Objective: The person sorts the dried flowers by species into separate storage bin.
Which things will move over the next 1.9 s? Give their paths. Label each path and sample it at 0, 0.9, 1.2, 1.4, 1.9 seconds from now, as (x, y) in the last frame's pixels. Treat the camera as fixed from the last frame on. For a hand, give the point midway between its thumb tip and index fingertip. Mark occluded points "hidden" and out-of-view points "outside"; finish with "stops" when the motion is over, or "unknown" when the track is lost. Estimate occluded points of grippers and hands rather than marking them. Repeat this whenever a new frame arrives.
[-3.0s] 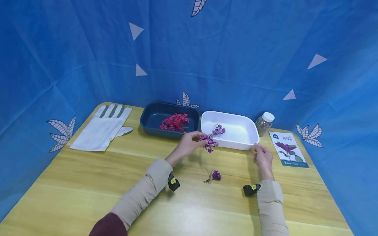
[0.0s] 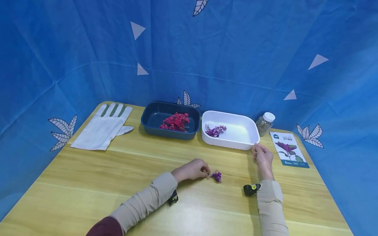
small purple dried flower sprig: (216, 176) (221, 152) (223, 148) (226, 139) (221, 136)
left hand: (210, 174) (216, 151) (218, 139) (219, 134) (218, 132)

